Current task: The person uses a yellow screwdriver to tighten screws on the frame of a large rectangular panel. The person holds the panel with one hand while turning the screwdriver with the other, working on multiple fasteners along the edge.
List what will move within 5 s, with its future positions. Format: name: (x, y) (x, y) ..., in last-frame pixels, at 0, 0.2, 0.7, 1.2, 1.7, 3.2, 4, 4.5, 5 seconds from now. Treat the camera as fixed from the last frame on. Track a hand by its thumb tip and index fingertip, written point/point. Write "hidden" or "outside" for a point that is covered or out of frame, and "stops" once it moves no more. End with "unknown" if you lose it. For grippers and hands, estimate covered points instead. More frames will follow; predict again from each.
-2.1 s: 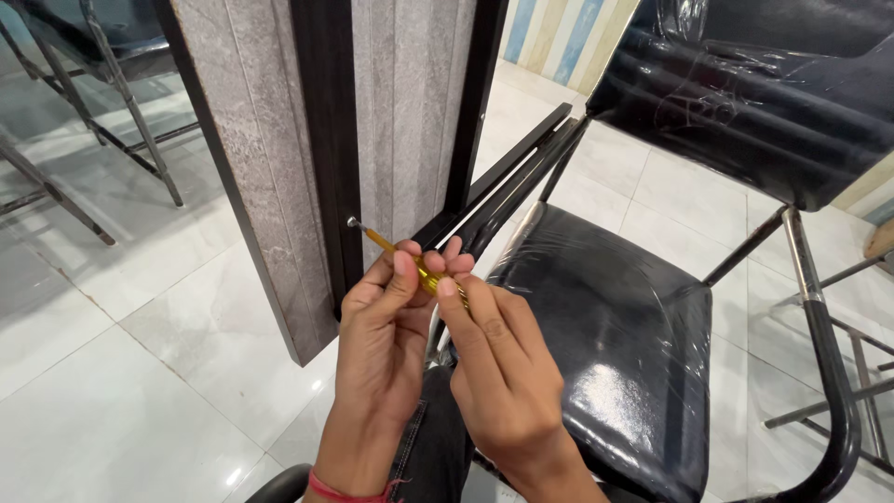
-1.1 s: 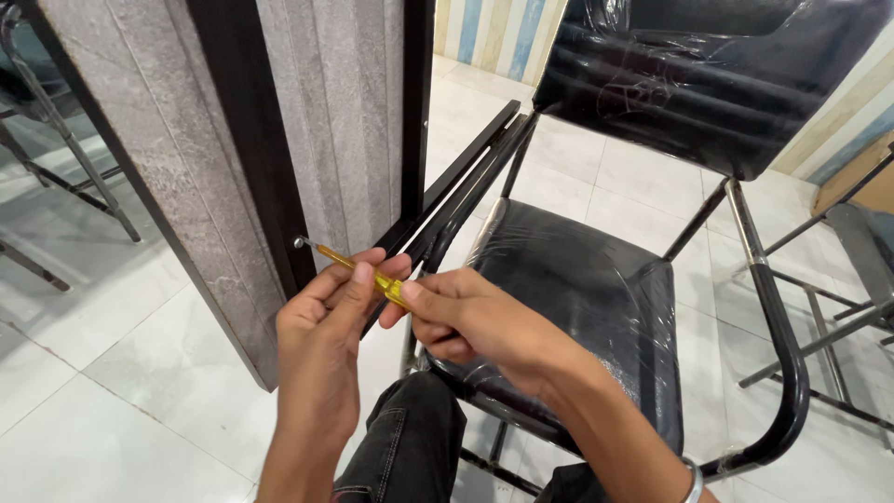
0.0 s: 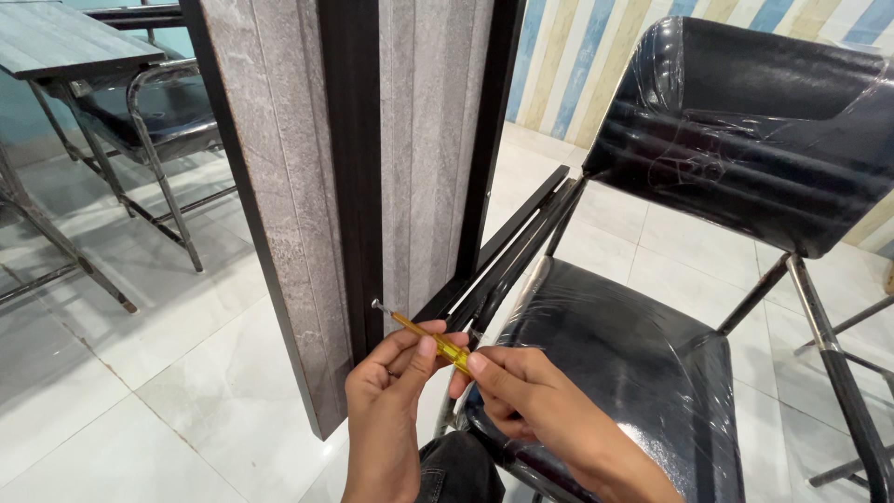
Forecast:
yellow screwdriver: (441, 345) (442, 343) (402, 319) (453, 379) (449, 375) (439, 348) (444, 349) (436, 345) (426, 349)
left hand: (428, 335)/(445, 325) (428, 340)/(442, 331) (457, 373)/(476, 326) (439, 387)/(429, 372) (433, 382)/(422, 367) (436, 345)/(444, 295) (428, 344)/(444, 278) (398, 365)/(407, 319) (347, 324)/(324, 294)
right hand: (474, 355)/(459, 398) (474, 354)/(459, 396) (478, 351)/(482, 382) (444, 364)/(432, 408) (451, 353)/(433, 404) (464, 345)/(465, 325) (460, 342)/(456, 357) (425, 346)/(418, 346) (423, 354)/(436, 374)

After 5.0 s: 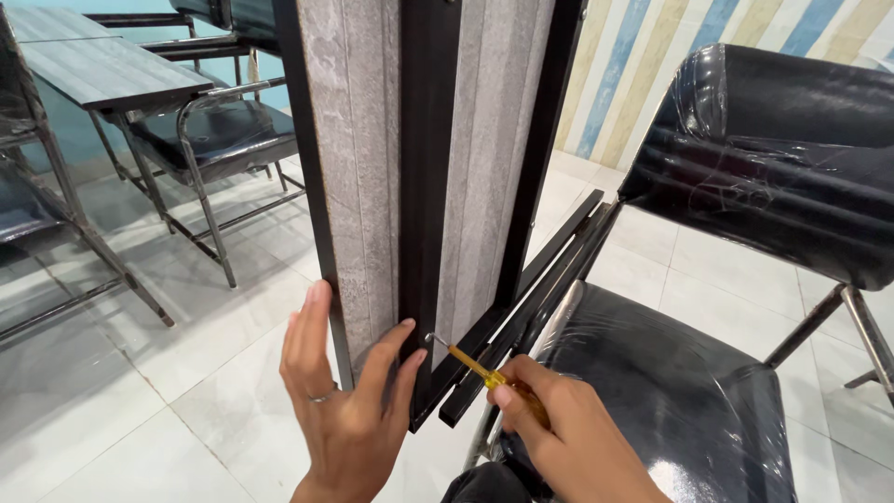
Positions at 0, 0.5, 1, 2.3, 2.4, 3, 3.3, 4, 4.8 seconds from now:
yellow screwdriver: (492, 379) (475, 398) (458, 382) (458, 359) (459, 363) (461, 379) (467, 343) (460, 323) (462, 321)
left hand: (420, 354)/(402, 325) (420, 342)/(393, 314) (417, 343)/(393, 307) (433, 343)/(392, 308) (437, 346)/(392, 308) (438, 352)/(390, 310) (429, 343)/(392, 311) (432, 343)/(394, 310) (435, 342)/(399, 309)
right hand: (490, 384)/(500, 404) (484, 399)/(463, 394) (470, 384)/(452, 395) (453, 347)/(457, 356) (456, 351)/(461, 367) (455, 369)/(454, 382) (467, 345)/(469, 351) (447, 325)/(460, 331) (453, 317)/(467, 320)

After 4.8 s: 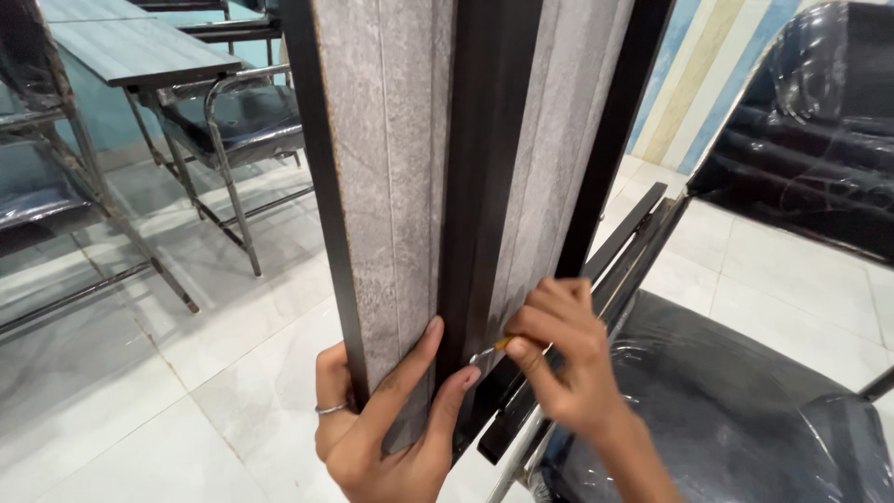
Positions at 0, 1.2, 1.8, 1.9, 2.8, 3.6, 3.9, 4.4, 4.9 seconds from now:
yellow screwdriver: (511, 344) (516, 380) (594, 331) (590, 328) (554, 293) (574, 332) (526, 306) (524, 300) (531, 290)
right hand: (501, 339)/(516, 342) (529, 388)/(547, 395) (530, 352)/(553, 336) (526, 353)/(554, 346) (508, 314)/(519, 296) (525, 341)/(546, 347) (509, 316)/(523, 316) stops

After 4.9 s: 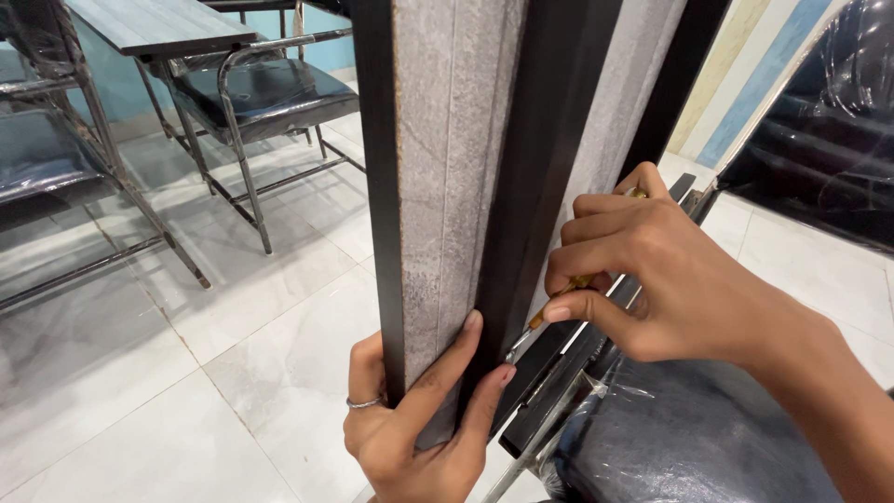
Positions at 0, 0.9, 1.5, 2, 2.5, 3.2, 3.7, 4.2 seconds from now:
yellow screwdriver: (576, 282) (520, 476) (491, 447) (486, 440) (471, 431) (494, 453) (500, 425) (490, 408)
left hand: (509, 375)/(470, 324) (491, 372)/(469, 320) (486, 362)/(464, 322) (497, 373)/(468, 326) (450, 356)/(296, 311) (457, 370)/(447, 381) stops
right hand: (551, 316)/(568, 305) (499, 471)/(519, 444) (474, 441)/(481, 414) (485, 457)/(477, 439) (488, 449)/(459, 438) (511, 433)/(493, 468) (503, 430)/(483, 471) (489, 419)/(462, 441)

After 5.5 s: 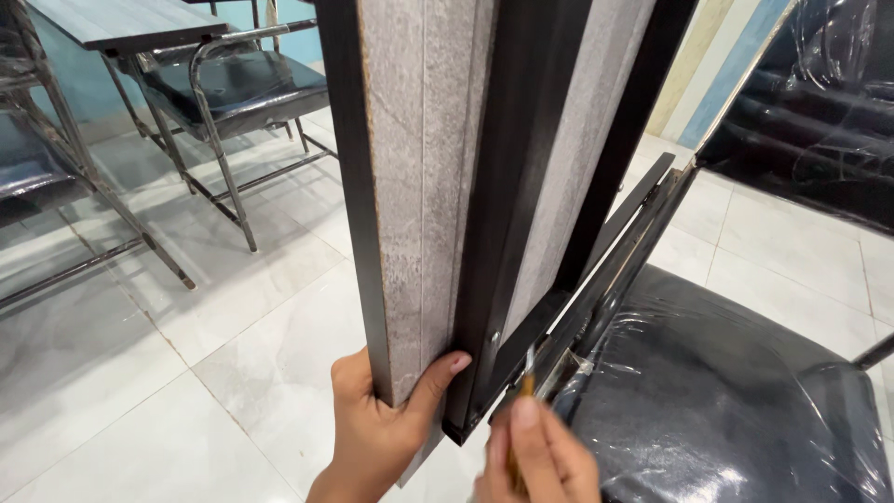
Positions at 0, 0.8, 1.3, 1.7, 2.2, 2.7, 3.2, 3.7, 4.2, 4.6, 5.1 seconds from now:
yellow screwdriver: (524, 412) (532, 355) (553, 366) (563, 336) (543, 334) (532, 308) (533, 323) (526, 348) (526, 351) (522, 359) (509, 362)
left hand: (457, 358)/(441, 368) (454, 361)/(444, 363) (456, 362)/(442, 364) (493, 371)/(453, 335) (492, 351)/(444, 339) (493, 351)/(444, 346) (495, 349)/(445, 335) (495, 353)/(449, 337) (493, 350)/(443, 351) stops
right hand: (526, 401)/(498, 409) (486, 353)/(504, 345) (515, 370)/(521, 359) (562, 340)/(567, 333) (558, 328)/(556, 323) (533, 301)/(540, 313) (538, 315)/(540, 330) (528, 342)/(540, 373) (534, 347)/(537, 377) (526, 363)/(528, 382) (515, 360)/(502, 388)

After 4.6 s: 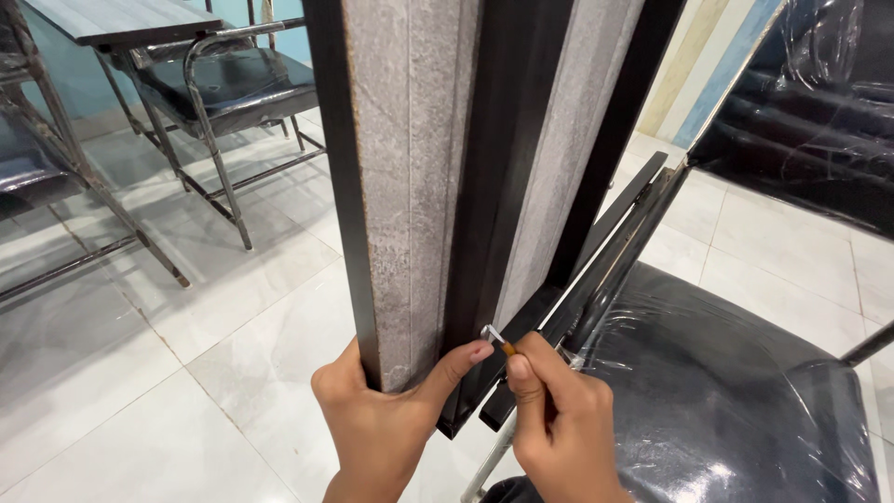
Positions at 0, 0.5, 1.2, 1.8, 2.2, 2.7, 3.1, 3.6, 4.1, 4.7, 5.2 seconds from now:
yellow screwdriver: (511, 352) (498, 355) (512, 351) (488, 371) (500, 361) (493, 363) (489, 363) (490, 371) (482, 371) (486, 358) (489, 356)
left hand: (479, 345)/(436, 343) (476, 345)/(434, 346) (480, 347)/(437, 348) (476, 345)/(430, 356) (474, 345)/(434, 360) (471, 341)/(432, 354) (472, 338)/(432, 360) (473, 343)/(432, 349) (469, 338)/(428, 361) (473, 336)/(434, 348) (472, 333)/(433, 354)
right hand: (515, 356)/(517, 375) (504, 352)/(491, 381) (513, 343)/(523, 405) (492, 376)/(489, 455) (497, 363)/(492, 363) (493, 368)/(494, 419) (496, 368)/(516, 446) (500, 372)/(490, 445) (495, 371)/(518, 458) (488, 360)/(492, 442) (489, 365)/(491, 420)

